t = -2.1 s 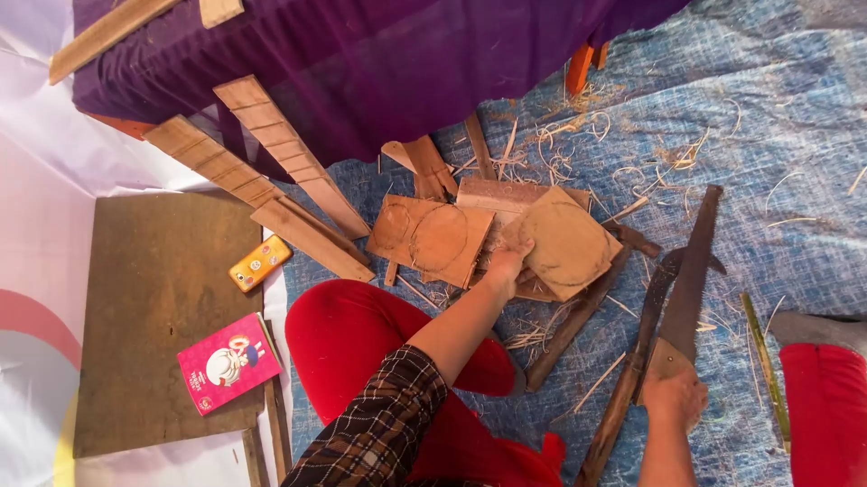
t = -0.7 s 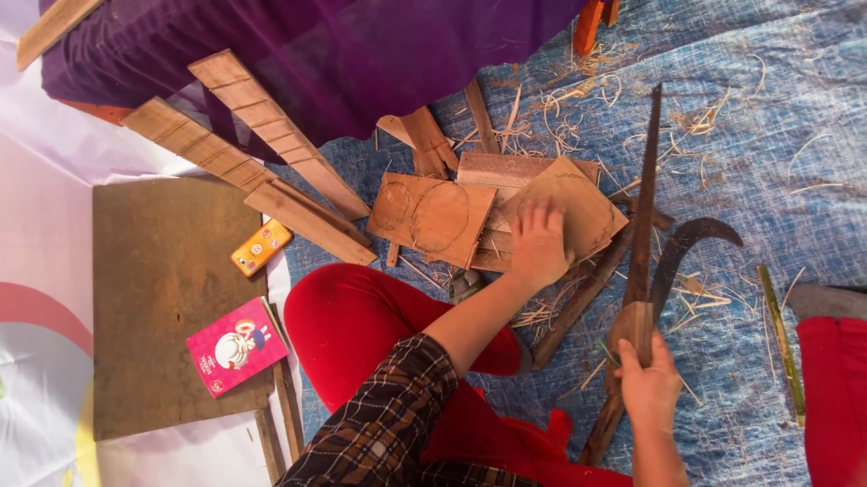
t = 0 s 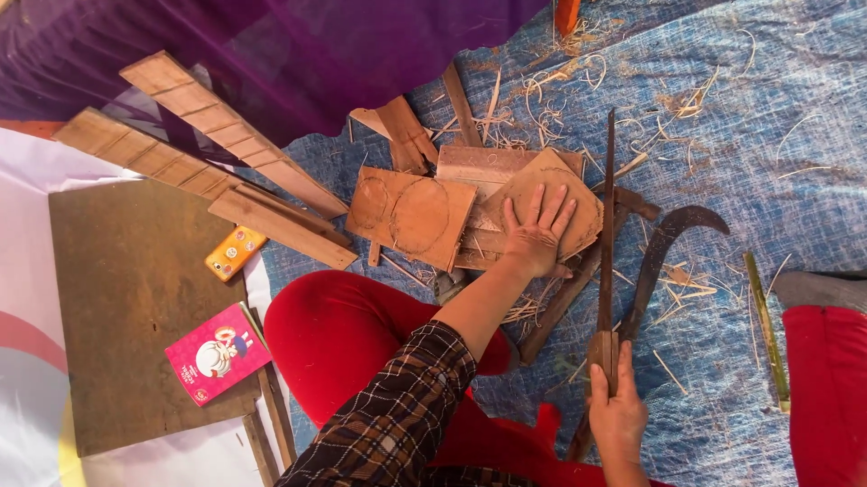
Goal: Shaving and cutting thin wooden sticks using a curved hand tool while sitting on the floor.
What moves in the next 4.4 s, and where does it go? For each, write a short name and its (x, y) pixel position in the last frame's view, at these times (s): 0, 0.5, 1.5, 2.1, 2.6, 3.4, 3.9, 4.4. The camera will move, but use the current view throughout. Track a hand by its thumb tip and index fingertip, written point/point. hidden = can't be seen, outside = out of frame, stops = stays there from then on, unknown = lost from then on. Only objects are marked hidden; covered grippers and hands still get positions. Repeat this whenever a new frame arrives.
hand saw with wooden handle: (607, 264) (599, 234) (601, 258) (624, 263) (614, 280) (628, 292) (605, 264) (597, 211)
square wooden board with one drawn circle: (545, 206) (539, 209) (518, 195) (509, 192) (535, 219) (549, 211) stops
left hand: (571, 280)/(572, 201) (569, 284)/(569, 205) (537, 241)/(546, 186) (535, 249)/(535, 188) (552, 268)/(549, 232) (563, 267)/(561, 200) (555, 248)/(562, 200) (563, 283)/(562, 200)
right hand: (596, 372)/(629, 344) (594, 342)/(616, 315) (558, 382)/(591, 334) (579, 363)/(600, 332) (574, 375)/(604, 339) (603, 406)/(644, 363) (599, 393)/(613, 350) (592, 323)/(615, 302)

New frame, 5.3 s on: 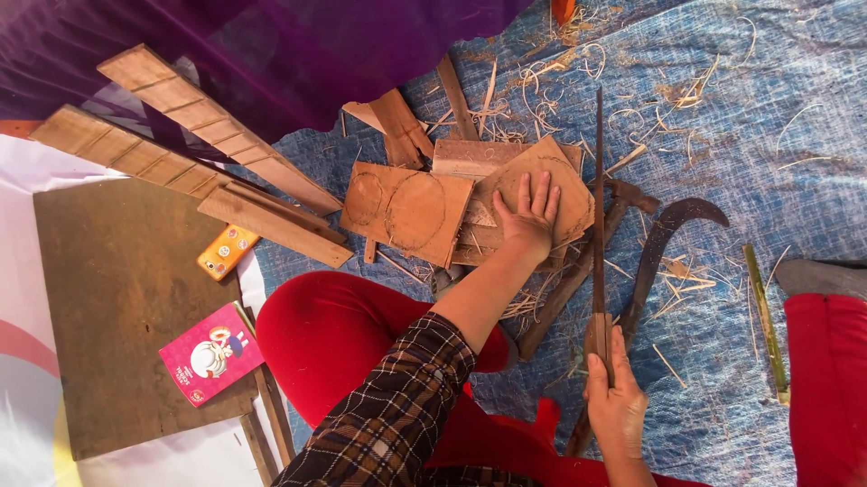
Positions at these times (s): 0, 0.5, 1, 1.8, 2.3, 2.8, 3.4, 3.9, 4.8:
hand saw with wooden handle: (599, 243) (592, 230) (598, 223) (580, 251) (577, 249) (599, 218) (598, 214) (602, 229) (596, 223)
square wooden board with one drawn circle: (538, 196) (541, 192) (536, 194) (522, 195) (507, 187) (537, 205) stops
left hand: (540, 230)/(555, 189) (539, 235)/(557, 189) (535, 232)/(555, 188) (533, 221)/(544, 186) (516, 235)/(536, 177) (550, 237)/(557, 200) (550, 245)/(562, 200) stops
right hand: (591, 362)/(617, 330) (586, 340)/(609, 308) (586, 334)/(610, 305) (569, 304)/(589, 276) (567, 306)/(592, 276) (587, 331)/(610, 303) (593, 327)/(613, 297) (595, 341)/(618, 309) (589, 334)/(611, 303)

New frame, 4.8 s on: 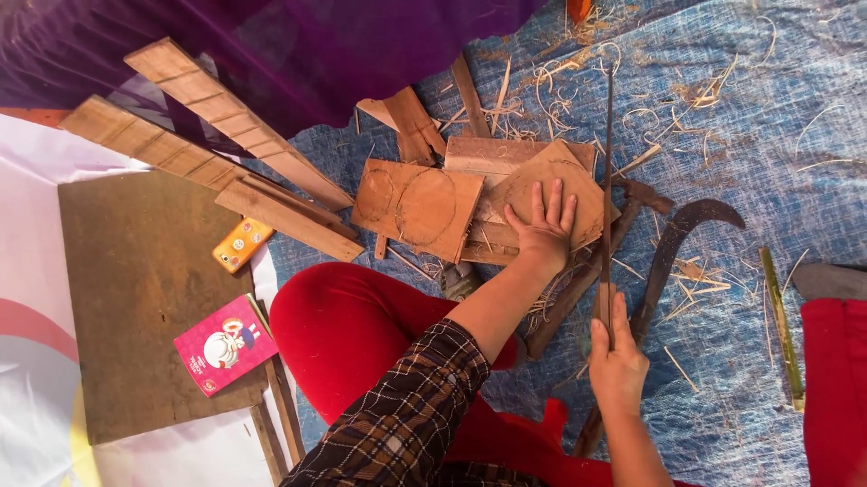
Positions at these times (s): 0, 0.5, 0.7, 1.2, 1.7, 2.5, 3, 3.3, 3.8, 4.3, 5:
hand saw with wooden handle: (607, 216) (612, 227) (605, 208) (609, 223) (611, 232) (611, 208) (614, 223) (614, 231) (604, 249) (595, 273) (591, 254)
left hand: (559, 243)/(571, 196) (560, 248)/(574, 200) (556, 248)/(572, 200) (557, 249)/(573, 202) (559, 251)/(575, 202) (558, 249)/(575, 202) (558, 245)/(571, 200) (584, 209)/(573, 183) (591, 193)/(575, 168) (586, 190)/(569, 170) (584, 191)/(566, 173)
right hand: (597, 327)/(619, 297) (602, 337)/(626, 307) (600, 317)/(623, 287) (600, 333)/(623, 303) (600, 333)/(624, 303) (603, 323)/(625, 293) (605, 336)/(629, 306) (609, 341)/(633, 311) (597, 374)/(620, 344) (588, 394)/(612, 366) (581, 371)/(605, 341)

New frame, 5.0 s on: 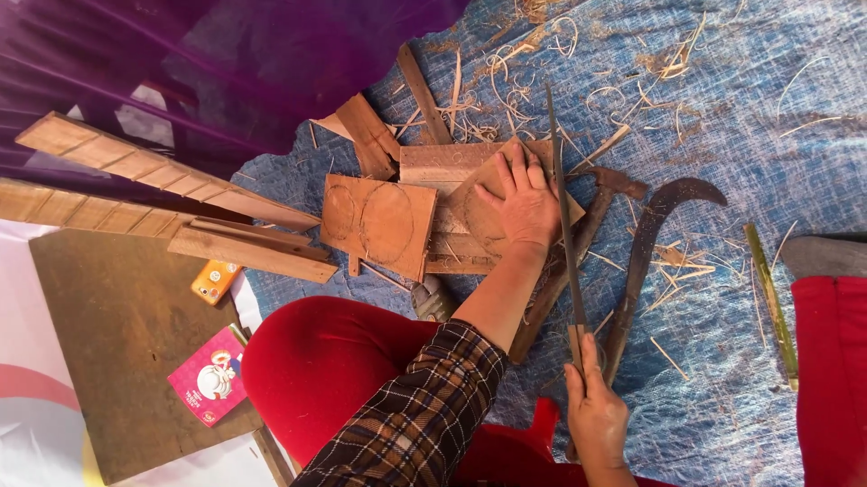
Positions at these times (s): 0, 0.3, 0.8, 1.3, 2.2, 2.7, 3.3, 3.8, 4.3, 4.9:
hand saw with wooden handle: (568, 246) (558, 203) (559, 194) (562, 200) (568, 241) (568, 246) (567, 219) (568, 230) (569, 235) (572, 247)
right hand: (568, 371)/(590, 338) (563, 324)/(583, 292) (565, 317)/(584, 285) (562, 320)/(581, 286) (567, 355)/(589, 320) (562, 357)/(581, 321) (565, 335)/(587, 301) (566, 343)/(587, 308) (567, 360)/(588, 325) (576, 368)/(598, 330)

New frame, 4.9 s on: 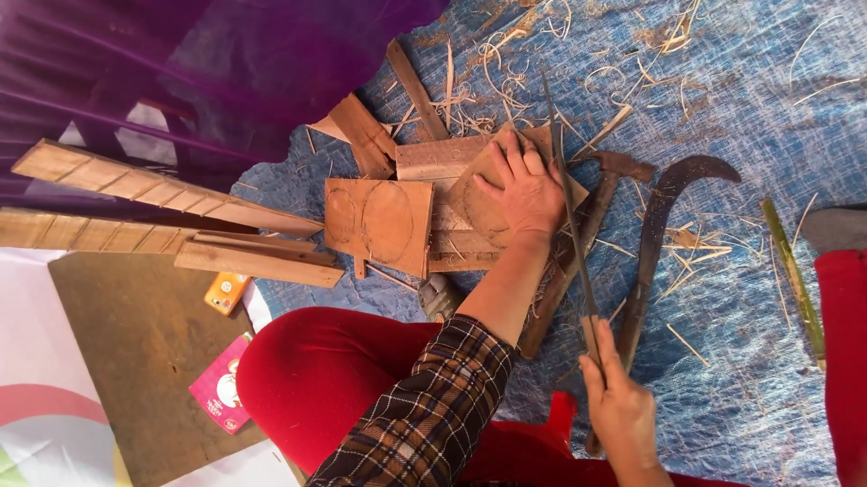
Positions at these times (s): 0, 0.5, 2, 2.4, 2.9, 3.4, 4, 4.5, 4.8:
hand saw with wooden handle: (576, 238) (578, 233) (574, 213) (581, 266) (564, 168) (568, 193) (577, 238) (580, 261) (565, 182)
right hand: (583, 361)/(605, 322) (583, 353)/(604, 314) (580, 332)/(596, 292) (588, 381)/(606, 339) (568, 285)/(586, 245) (576, 309)/(592, 271) (578, 359)/(595, 319) (582, 373)/(605, 333) (571, 299)/(587, 260)

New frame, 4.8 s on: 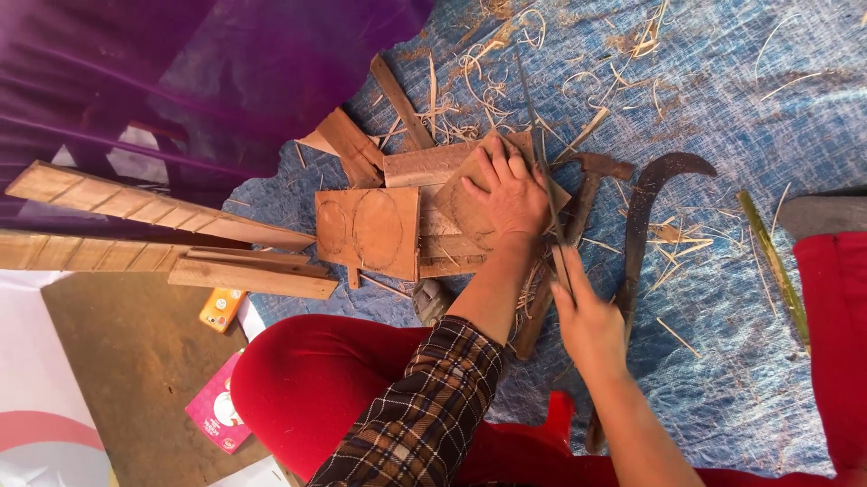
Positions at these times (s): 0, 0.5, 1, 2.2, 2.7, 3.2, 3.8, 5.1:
hand saw with wooden handle: (546, 183) (565, 263) (552, 199) (535, 155) (568, 263) (554, 211) (536, 143) (563, 232)
right hand: (558, 295)/(572, 256) (573, 381)/(594, 338) (557, 313)/(574, 271) (548, 269)/(562, 226) (579, 379)/(598, 337) (564, 332)/(580, 290) (542, 255)/(558, 214) (575, 345)/(589, 305)

